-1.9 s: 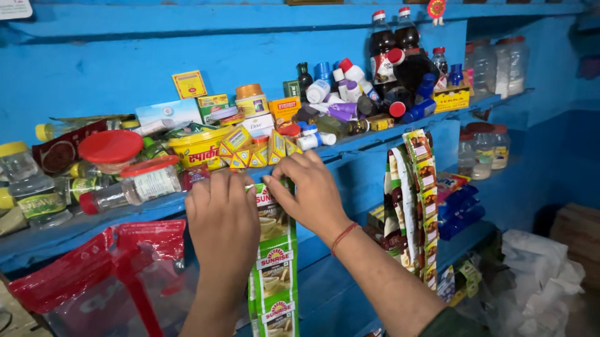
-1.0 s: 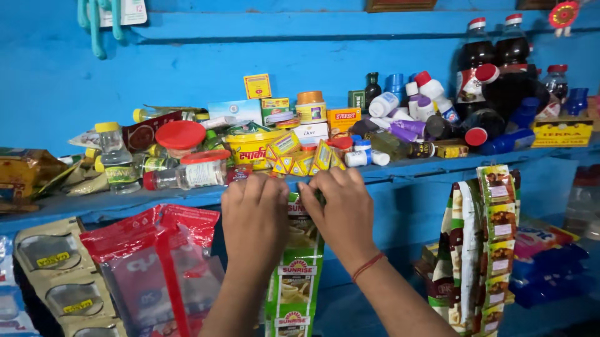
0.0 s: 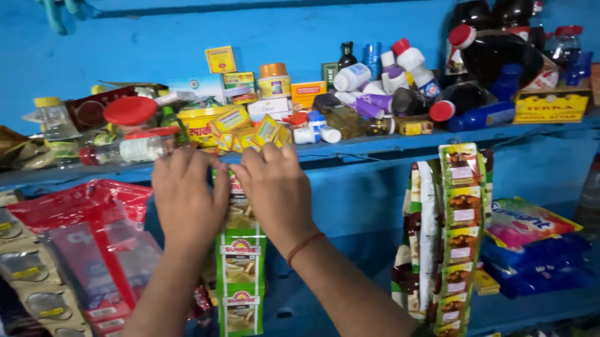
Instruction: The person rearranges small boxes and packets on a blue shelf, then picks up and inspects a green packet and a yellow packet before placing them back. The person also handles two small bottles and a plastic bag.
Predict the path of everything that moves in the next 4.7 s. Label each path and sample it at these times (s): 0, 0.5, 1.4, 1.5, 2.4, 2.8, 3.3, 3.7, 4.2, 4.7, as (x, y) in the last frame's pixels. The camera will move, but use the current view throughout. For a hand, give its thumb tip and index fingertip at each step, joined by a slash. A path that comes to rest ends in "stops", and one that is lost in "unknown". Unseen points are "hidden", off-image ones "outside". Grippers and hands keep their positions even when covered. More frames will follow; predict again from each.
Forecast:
green Sunrise sachet strip: (241, 255) (243, 251) (245, 247) (247, 246) (247, 209) stops
yellow-orange sachet strip: (7, 145) (7, 145) (7, 145) (7, 145) (7, 145) (7, 145) (7, 145) outside outside outside
left hand: (223, 166)/(215, 165) (226, 167)/(215, 162) (223, 174)/(217, 165) (225, 175)/(219, 165) (161, 172)/(155, 151) outside outside outside outside outside
right hand: (232, 167)/(247, 167) (234, 168)/(250, 167) (244, 172)/(252, 171) (245, 173)/(250, 170) (147, 157)/(145, 143) (3, 168)/outside outside outside outside outside

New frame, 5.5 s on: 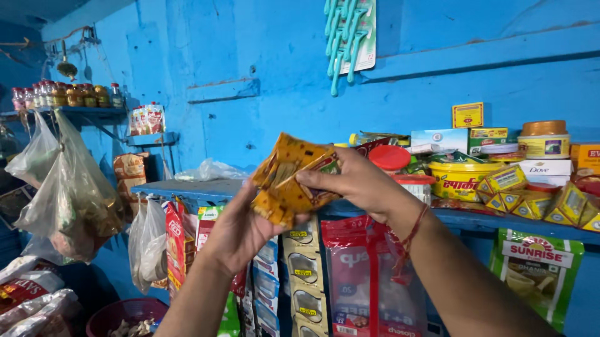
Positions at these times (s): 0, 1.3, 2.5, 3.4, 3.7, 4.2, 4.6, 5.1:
yellow-orange sachet strip: (292, 180) (314, 259) (307, 276) (308, 274) (311, 274) (306, 275) (311, 277) (312, 275)
left hand: (252, 180)/(279, 164) (321, 187)/(305, 149) (315, 193)/(308, 167) (315, 190)/(304, 174) (310, 195)/(292, 175) (305, 194)/(300, 184) (314, 193)/(312, 185) (311, 188)/(312, 175)
right hand: (304, 172)/(294, 154) (336, 187)/(332, 178) (342, 215)/(346, 206) (340, 208)/(351, 203) (346, 205)/(354, 198) (351, 213)/(358, 216) (358, 216)/(365, 217) (356, 222)/(358, 217)

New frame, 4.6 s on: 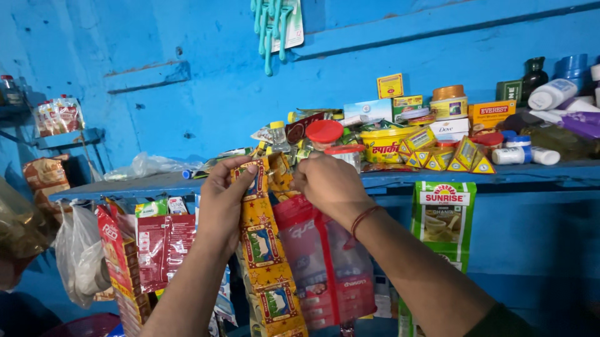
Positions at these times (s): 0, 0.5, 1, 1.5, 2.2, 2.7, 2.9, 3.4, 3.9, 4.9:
yellow-orange sachet strip: (262, 249) (263, 247) (285, 246) (290, 247) (284, 248) (291, 248) (290, 256) (291, 256) (282, 266) (300, 251)
left hand: (251, 168)/(249, 160) (248, 163)/(248, 150) (278, 198)/(276, 154) (280, 178)/(275, 162) (278, 178)/(268, 174) (289, 169)/(275, 173) (290, 162)/(280, 174) (277, 193)/(274, 193) (275, 186)/(269, 208) (274, 195)/(266, 180)
right hand: (299, 185)/(305, 185) (296, 190)/(297, 186) (298, 194)/(296, 192) (303, 191)/(297, 160) (307, 199)/(295, 161) (299, 192)/(299, 151) (291, 196)/(297, 169) (288, 192)/(293, 194) (279, 205)/(291, 205) (287, 176)/(286, 173)

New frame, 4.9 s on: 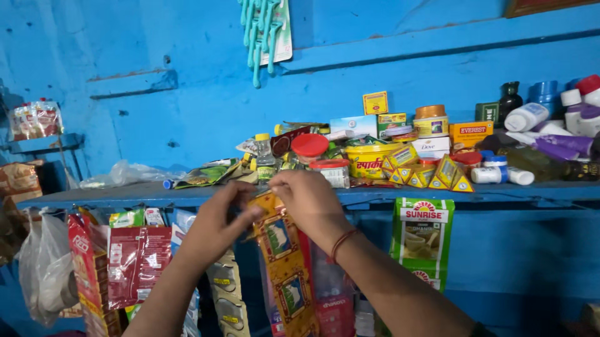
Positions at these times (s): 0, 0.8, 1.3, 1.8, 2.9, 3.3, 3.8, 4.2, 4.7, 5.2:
yellow-orange sachet strip: (285, 266) (282, 263) (260, 267) (273, 274) (271, 272) (270, 277) (263, 278) (260, 282) (257, 281) (269, 276)
left hand: (259, 209)/(252, 194) (262, 216)/(258, 202) (252, 204)/(250, 201) (266, 222)/(258, 218) (260, 213)/(258, 209) (261, 219)/(258, 214) (257, 219)/(251, 219) (261, 221)/(250, 223) (264, 226)/(257, 227) (269, 217)/(267, 211)
right hand: (273, 189)/(271, 187) (271, 194)/(271, 192) (273, 202)/(274, 196) (288, 222)/(288, 220) (269, 213)/(274, 198) (291, 235)/(270, 205) (282, 223)/(273, 215) (279, 222)/(277, 218) (286, 230)/(269, 214) (284, 211)/(284, 207)

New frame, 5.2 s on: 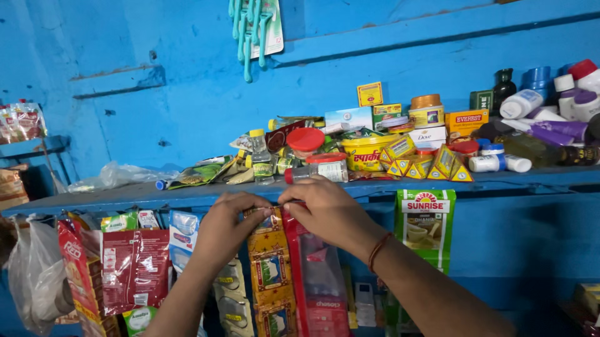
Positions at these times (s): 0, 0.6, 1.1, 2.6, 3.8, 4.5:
yellow-orange sachet strip: (271, 273) (277, 251) (277, 251) (277, 251) (277, 251) hidden
small clear bottle with yellow cap: (261, 157) (261, 157) (261, 157) (265, 152) (140, 160) (96, 152)
small clear bottle with red cap: (319, 172) (319, 172) (319, 172) (309, 170) (140, 170) (63, 154)
left hand: (268, 213)/(266, 207) (255, 188)/(252, 189) (258, 179)/(250, 189) (279, 169)/(255, 165) (164, 172)/(169, 161) (131, 161)/(135, 155)
right hand: (284, 206)/(283, 202) (280, 194)/(279, 189) (278, 193)/(281, 188) (304, 186)/(312, 160) (176, 153)/(187, 153) (127, 144)/(144, 137)

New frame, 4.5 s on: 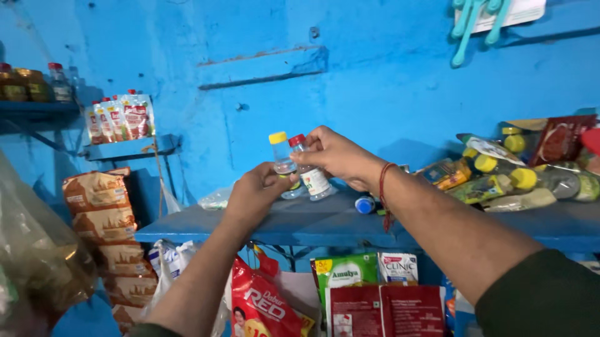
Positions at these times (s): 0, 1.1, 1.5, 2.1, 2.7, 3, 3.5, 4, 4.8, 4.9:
small clear bottle with yellow cap: (285, 167) (299, 186) stops
small clear bottle with red cap: (311, 170) (343, 183) (322, 200) stops
translucent plastic bag with pale contents: (217, 198) (277, 190) (250, 167) (242, 154) (242, 209) (224, 226) (186, 308) (161, 331) outside outside
left hand: (294, 180)/(288, 172) (274, 203)/(269, 183) (208, 157)/(223, 165) (179, 110)/(184, 123) (220, 140)/(199, 132) (177, 144)/(183, 144) (164, 197)/(164, 199) (96, 249)/(110, 249) (131, 267)/(140, 251) (130, 266)/(128, 252)
right hand: (294, 156)/(301, 147) (310, 171)/(325, 146) (305, 166)/(330, 133) (251, 197)/(246, 157) (230, 143)/(218, 148) (201, 171)/(186, 160) (182, 172)/(179, 185) (127, 227)/(134, 243) (161, 257)/(161, 257) (152, 262)/(158, 266)

